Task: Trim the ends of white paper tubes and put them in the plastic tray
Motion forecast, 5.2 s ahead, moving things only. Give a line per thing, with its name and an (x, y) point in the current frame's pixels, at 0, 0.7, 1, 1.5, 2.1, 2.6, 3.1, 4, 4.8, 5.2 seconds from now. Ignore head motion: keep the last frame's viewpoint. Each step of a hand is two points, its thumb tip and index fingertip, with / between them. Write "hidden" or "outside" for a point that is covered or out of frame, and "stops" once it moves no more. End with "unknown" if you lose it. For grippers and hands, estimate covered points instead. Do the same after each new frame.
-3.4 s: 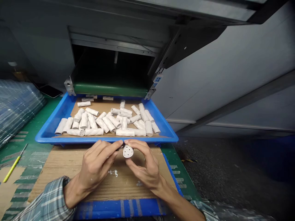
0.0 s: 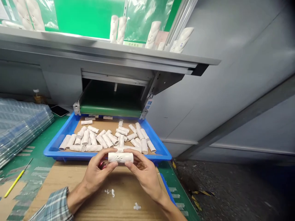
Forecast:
white paper tube: (121, 158) (120, 163) (121, 163) (120, 161) (120, 159) (118, 165) (121, 165) (118, 169) (118, 169) (118, 167)
pink-handled trimming knife: (104, 165) (103, 169) (104, 170) (103, 167) (102, 166) (108, 169) (109, 168) (100, 170) stops
left hand: (116, 162)/(116, 152) (117, 168)/(117, 158) (118, 170)/(119, 159) (115, 165)/(115, 156) (114, 164)/(114, 155) (118, 173)/(116, 159) (119, 172)/(112, 171) stops
right hand: (125, 162)/(123, 152) (128, 165)/(122, 155) (127, 165)/(122, 154) (123, 166)/(123, 155) (125, 165)/(126, 151) (121, 169)/(118, 159) (124, 172)/(117, 162) (123, 174)/(114, 164) (124, 172)/(115, 162) (123, 170)/(117, 162)

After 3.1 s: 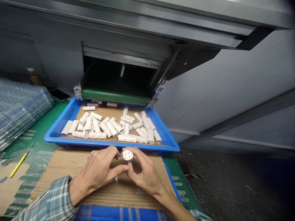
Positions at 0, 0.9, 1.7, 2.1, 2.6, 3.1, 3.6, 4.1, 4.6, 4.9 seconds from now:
pink-handled trimming knife: (114, 157) (104, 158) (104, 159) (103, 159) (104, 160) (106, 162) (108, 164) (108, 162) (108, 164) (115, 161)
left hand: (126, 163)/(117, 160) (127, 164)/(116, 163) (126, 163)/(116, 162) (127, 163)/(115, 161) (127, 163)/(117, 163) (126, 164)/(119, 165) (127, 164)/(120, 167) (128, 166)/(119, 166) (127, 164)/(121, 168) (125, 163)/(122, 160)
right hand: (130, 161)/(123, 152) (129, 163)/(119, 154) (130, 163)/(121, 152) (129, 160)/(124, 152) (130, 159)/(126, 153) (130, 158)/(130, 155) (132, 160)/(130, 156) (132, 160)/(130, 157) (132, 159)/(130, 156) (126, 162)/(125, 150)

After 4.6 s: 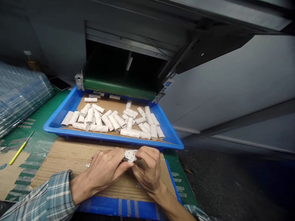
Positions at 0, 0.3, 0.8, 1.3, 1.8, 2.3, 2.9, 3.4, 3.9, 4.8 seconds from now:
white paper tube: (130, 156) (130, 153) (126, 159) (135, 152) (133, 151) (132, 151) (133, 152) (134, 151) (128, 153) (133, 149)
pink-handled trimming knife: (110, 158) (117, 155) (110, 152) hidden hidden hidden (116, 174) (114, 147) (116, 152) (118, 155)
left hand: (130, 160)/(122, 162) (128, 159)/(124, 155) (121, 148)/(119, 149) (123, 154)/(131, 142) (123, 152)/(130, 145) (122, 152)/(130, 145) (132, 174)/(142, 168) (117, 147)/(118, 149) (130, 158)/(115, 157) (129, 160)/(121, 157)
right hand: (135, 154)/(133, 152) (129, 157)/(129, 145) (131, 157)/(125, 146) (136, 155)/(133, 145) (136, 154)/(131, 143) (137, 154)/(131, 143) (142, 150)/(131, 134) (132, 157)/(131, 143) (131, 158)/(127, 145) (133, 153)/(135, 138)

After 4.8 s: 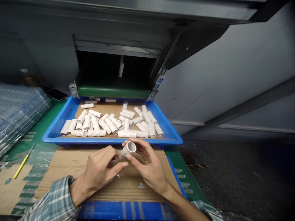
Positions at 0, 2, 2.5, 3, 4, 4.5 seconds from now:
white paper tube: (121, 70) (121, 70) (121, 70) (102, 84) (132, 148) (128, 148)
pink-handled trimming knife: (114, 158) hidden (77, 169) (86, 169) (105, 153) (103, 155)

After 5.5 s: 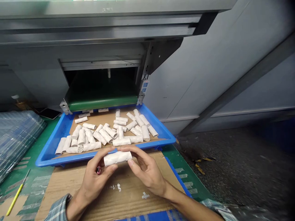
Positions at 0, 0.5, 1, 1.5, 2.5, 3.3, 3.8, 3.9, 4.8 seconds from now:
white paper tube: (118, 158) (118, 157) (116, 158) (121, 162) (114, 167) (111, 166) (113, 167) stops
pink-handled trimming knife: (99, 169) (97, 168) (96, 167) (106, 161) (95, 169) (95, 169) (98, 171) (98, 172) (111, 175)
left hand: (115, 163)/(114, 151) (113, 161)/(113, 151) (113, 160)/(112, 152) (105, 160)/(109, 163) (121, 171)/(109, 170) (119, 171)/(110, 169) (120, 171)/(112, 172) (120, 171)/(112, 173) (120, 174)/(115, 172)
right hand: (128, 160)/(121, 150) (124, 160)/(121, 148) (122, 165)/(122, 158) (125, 165)/(116, 155) (123, 168)/(113, 161) (122, 167)/(114, 157) (124, 165)/(119, 160) (125, 165)/(120, 161) (120, 171)/(115, 158)

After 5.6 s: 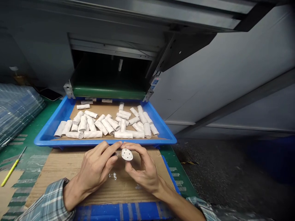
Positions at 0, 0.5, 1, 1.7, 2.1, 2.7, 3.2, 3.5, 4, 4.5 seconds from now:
white paper tube: (127, 155) (126, 154) (125, 153) (124, 157) (124, 153) (128, 149) (123, 157) (123, 158) (122, 157) (126, 150)
pink-handled trimming knife: hidden hidden hidden (109, 160) (106, 167) (103, 151) (100, 159) (99, 158) (99, 159) (108, 156)
left hand: (115, 156)/(120, 143) (116, 155)/(122, 148) (116, 155)/(122, 148) (122, 162)/(126, 149) (121, 166)/(131, 161) (110, 149)/(110, 144) (125, 162)/(113, 160) (125, 162)/(112, 160) (124, 162)/(113, 161) (123, 162)/(117, 148)
right hand: (128, 159)/(126, 148) (128, 157)/(123, 147) (129, 155)/(123, 147) (127, 161)/(129, 141) (129, 151)/(121, 136) (126, 155)/(126, 142) (123, 163)/(118, 146) (123, 164)/(117, 147) (121, 162)/(116, 146) (129, 150)/(127, 142)

